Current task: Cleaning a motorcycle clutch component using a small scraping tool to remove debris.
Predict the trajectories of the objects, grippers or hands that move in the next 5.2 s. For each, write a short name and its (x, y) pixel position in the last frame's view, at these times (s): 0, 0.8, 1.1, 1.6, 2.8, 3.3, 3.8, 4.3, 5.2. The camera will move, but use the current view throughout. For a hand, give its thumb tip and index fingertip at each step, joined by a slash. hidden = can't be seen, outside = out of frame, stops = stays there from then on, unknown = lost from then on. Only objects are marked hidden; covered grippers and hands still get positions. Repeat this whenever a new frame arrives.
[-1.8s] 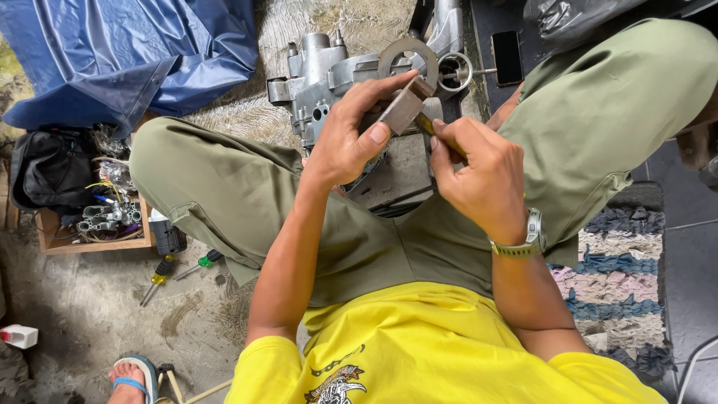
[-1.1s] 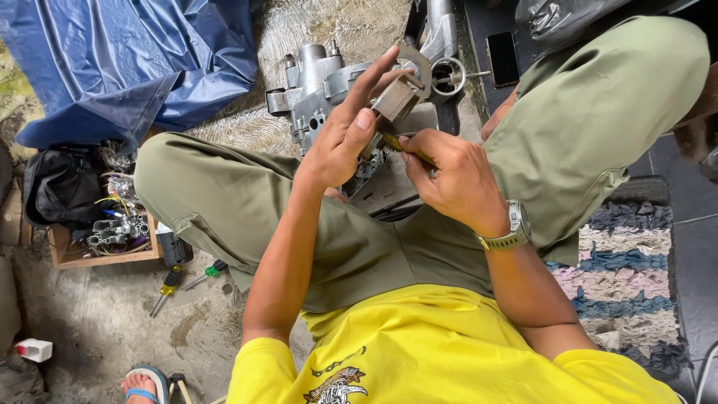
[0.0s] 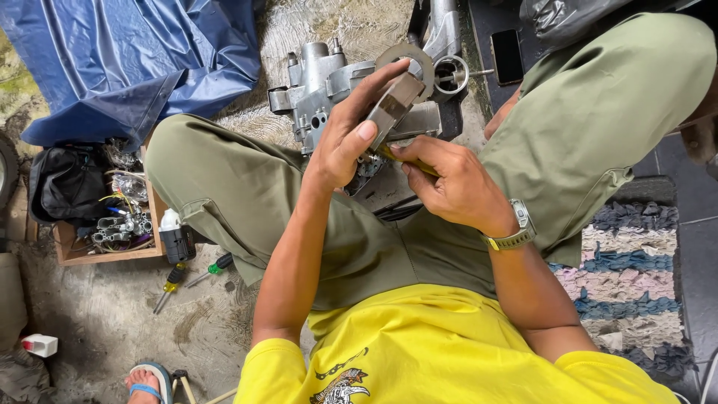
yellow scraping knife: (413, 163) (466, 148) (467, 138) (470, 127) (455, 134) (424, 153) (425, 158) (433, 168) (462, 152)
left hand: (378, 133)/(403, 69) (382, 112)/(406, 70) (385, 109)/(409, 74) (382, 106)/(408, 76) (385, 118)/(405, 64) (374, 110)/(403, 69) (373, 109)/(400, 69) (367, 99)/(394, 67) (363, 105)/(395, 65)
right hand: (411, 171)/(397, 154) (429, 137)/(413, 121) (423, 137)/(409, 122) (418, 131)/(405, 118) (415, 135)/(410, 141) (412, 147)/(397, 133) (419, 159)/(409, 153) (447, 166)/(413, 156) (433, 136)/(435, 126)

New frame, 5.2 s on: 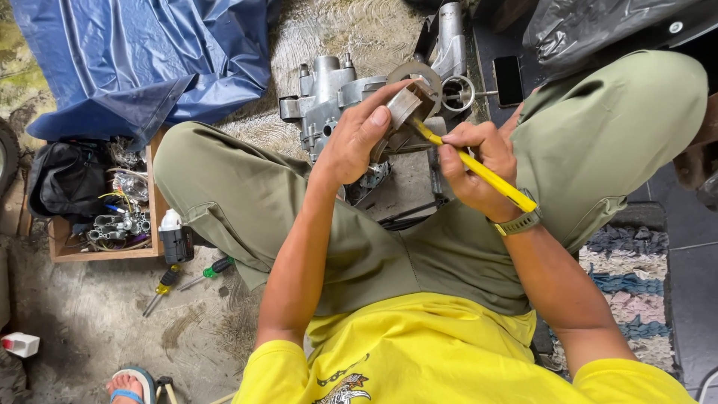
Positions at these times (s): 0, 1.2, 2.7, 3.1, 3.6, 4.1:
yellow scraping knife: (472, 165) (455, 181) (443, 191) (451, 186) (458, 177) (472, 157)
right hand: (446, 148)/(448, 139) (429, 159)/(435, 160) (414, 173)/(423, 174) (422, 166)/(427, 168) (425, 165)/(422, 161) (446, 143)/(438, 145)

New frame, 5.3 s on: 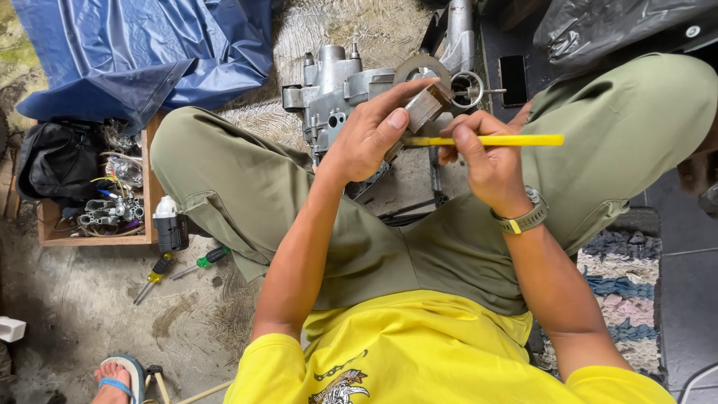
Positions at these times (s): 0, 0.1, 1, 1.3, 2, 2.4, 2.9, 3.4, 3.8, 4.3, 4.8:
yellow scraping knife: (485, 140) (488, 137) (489, 140) (492, 140) (484, 146) (495, 146) (476, 169) (476, 172) (473, 171) (479, 169) (469, 181)
right hand: (459, 127)/(447, 138) (463, 123)/(451, 135) (463, 126)/(451, 136) (462, 131)/(456, 138) (455, 131)/(444, 139) (467, 127)/(462, 141) (436, 159)/(448, 160) (444, 156)/(442, 153) (443, 160)/(430, 152) (444, 155)/(445, 146) (431, 163)/(431, 158)

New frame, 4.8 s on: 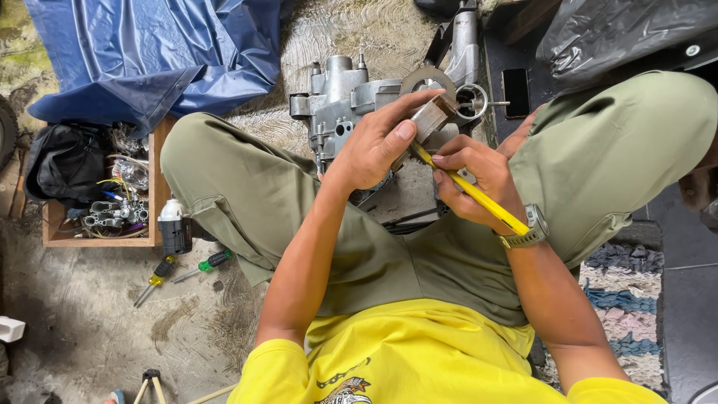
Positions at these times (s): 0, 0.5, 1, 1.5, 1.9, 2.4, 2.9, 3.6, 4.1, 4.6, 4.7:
yellow scraping knife: (470, 190) (465, 193) (457, 201) (457, 198) (461, 193) (460, 197) (461, 197) (460, 197) (461, 197) (463, 195) (467, 192)
right hand: (434, 171)/(433, 167) (433, 170)/(433, 167) (424, 176)/(429, 174) (427, 178)/(429, 177) (431, 176)/(433, 176) (430, 179)/(431, 182) (429, 174)/(434, 176) (430, 177)/(431, 180) (430, 179)/(431, 180) (435, 178)/(433, 179) (434, 170)/(434, 173)

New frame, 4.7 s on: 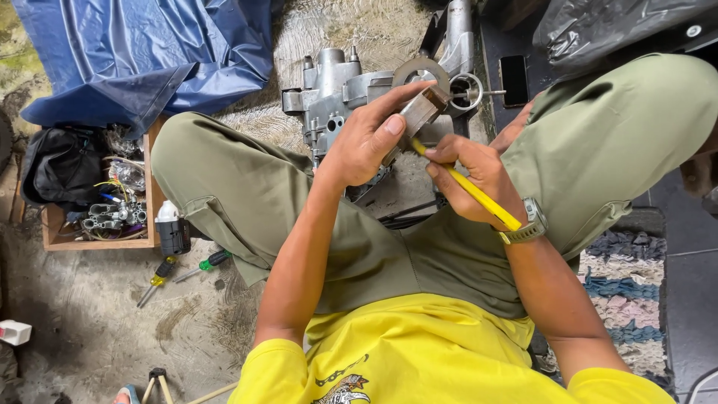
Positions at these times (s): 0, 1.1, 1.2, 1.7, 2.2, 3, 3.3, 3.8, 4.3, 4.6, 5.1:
yellow scraping knife: (464, 184) (462, 183) (462, 182) (467, 179) (465, 182) (463, 183) (465, 186) (464, 180) (476, 172) (474, 174) (468, 179)
right hand: (431, 163)/(430, 166) (429, 162)/(433, 168) (429, 163)/(433, 168) (428, 162)/(431, 164) (435, 168)/(436, 158) (431, 159)/(435, 164) (431, 166)/(440, 173) (433, 164)/(437, 167) (445, 151)/(442, 152) (442, 150)/(436, 149) (437, 157)/(433, 151)

